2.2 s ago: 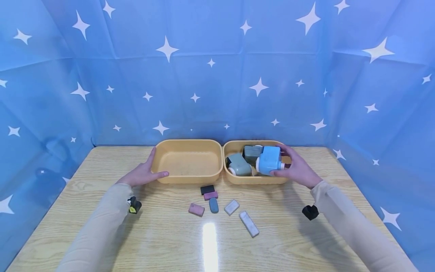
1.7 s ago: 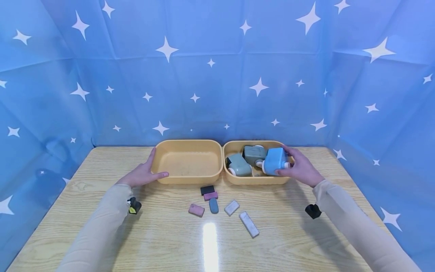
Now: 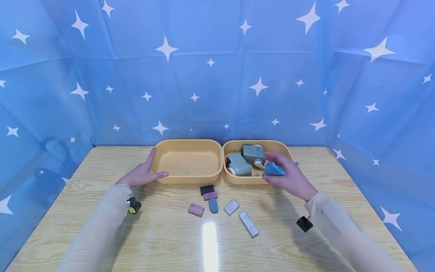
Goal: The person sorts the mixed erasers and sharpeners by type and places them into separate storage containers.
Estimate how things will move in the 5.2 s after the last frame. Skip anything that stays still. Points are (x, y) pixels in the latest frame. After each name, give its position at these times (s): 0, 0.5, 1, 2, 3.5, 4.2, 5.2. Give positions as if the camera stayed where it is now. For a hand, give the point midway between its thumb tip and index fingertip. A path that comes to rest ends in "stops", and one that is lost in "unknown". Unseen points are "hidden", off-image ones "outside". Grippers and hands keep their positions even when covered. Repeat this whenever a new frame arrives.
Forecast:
long white eraser: (249, 224) (249, 224) (249, 224) (249, 224) (245, 219) (244, 212) (241, 204)
right hand: (269, 166) (266, 176) (260, 186) (250, 206) (244, 217) (243, 211) (241, 203)

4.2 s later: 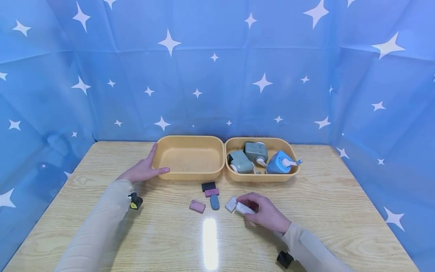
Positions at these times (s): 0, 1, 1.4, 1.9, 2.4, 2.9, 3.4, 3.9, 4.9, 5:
long white eraser: (246, 210) (243, 202) (241, 198) (240, 196) (237, 192) (233, 186) (228, 179) (227, 173) (218, 163) (218, 162)
right hand: (245, 208) (243, 201) (242, 197) (240, 196) (237, 191) (233, 185) (230, 178) (228, 172) (219, 164) (219, 163)

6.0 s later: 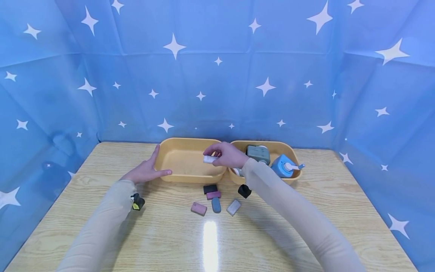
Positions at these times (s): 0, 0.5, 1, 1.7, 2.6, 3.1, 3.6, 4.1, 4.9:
long white eraser: (211, 159) (203, 161) (199, 165) stops
right hand: (213, 160) (204, 160) (197, 156) (200, 158) (197, 169) (194, 178) (194, 186) (196, 192) (200, 205)

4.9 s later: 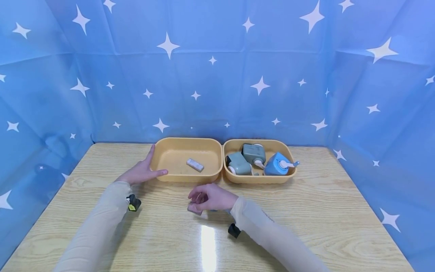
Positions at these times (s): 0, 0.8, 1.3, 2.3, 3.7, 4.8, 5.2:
light pink eraser: (195, 209) (194, 209) (194, 210) (194, 208) (194, 190) (196, 173) (198, 169)
right hand: (196, 204) (197, 211) (196, 215) (195, 210) (195, 191) (195, 174) (197, 170)

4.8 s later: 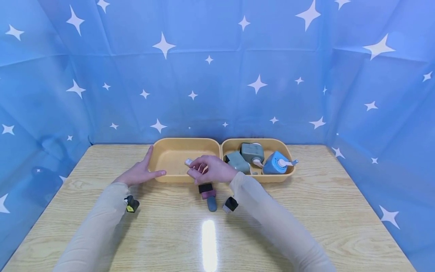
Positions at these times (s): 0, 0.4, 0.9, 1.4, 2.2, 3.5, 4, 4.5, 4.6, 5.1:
light pink eraser: (194, 174) (196, 170) (196, 165) (197, 161) (196, 153) (206, 160) stops
right hand: (193, 174) (195, 170) (195, 165) (199, 162) (196, 152) (201, 150) (203, 153) (201, 159) (201, 159) (202, 163)

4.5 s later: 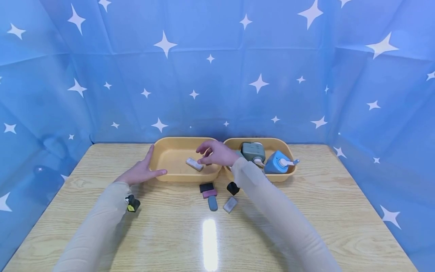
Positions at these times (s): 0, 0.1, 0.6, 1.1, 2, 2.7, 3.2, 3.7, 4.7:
right hand: (202, 158) (202, 159) (204, 162) (206, 169) (211, 183) (222, 194) (227, 201) (231, 205) (231, 208)

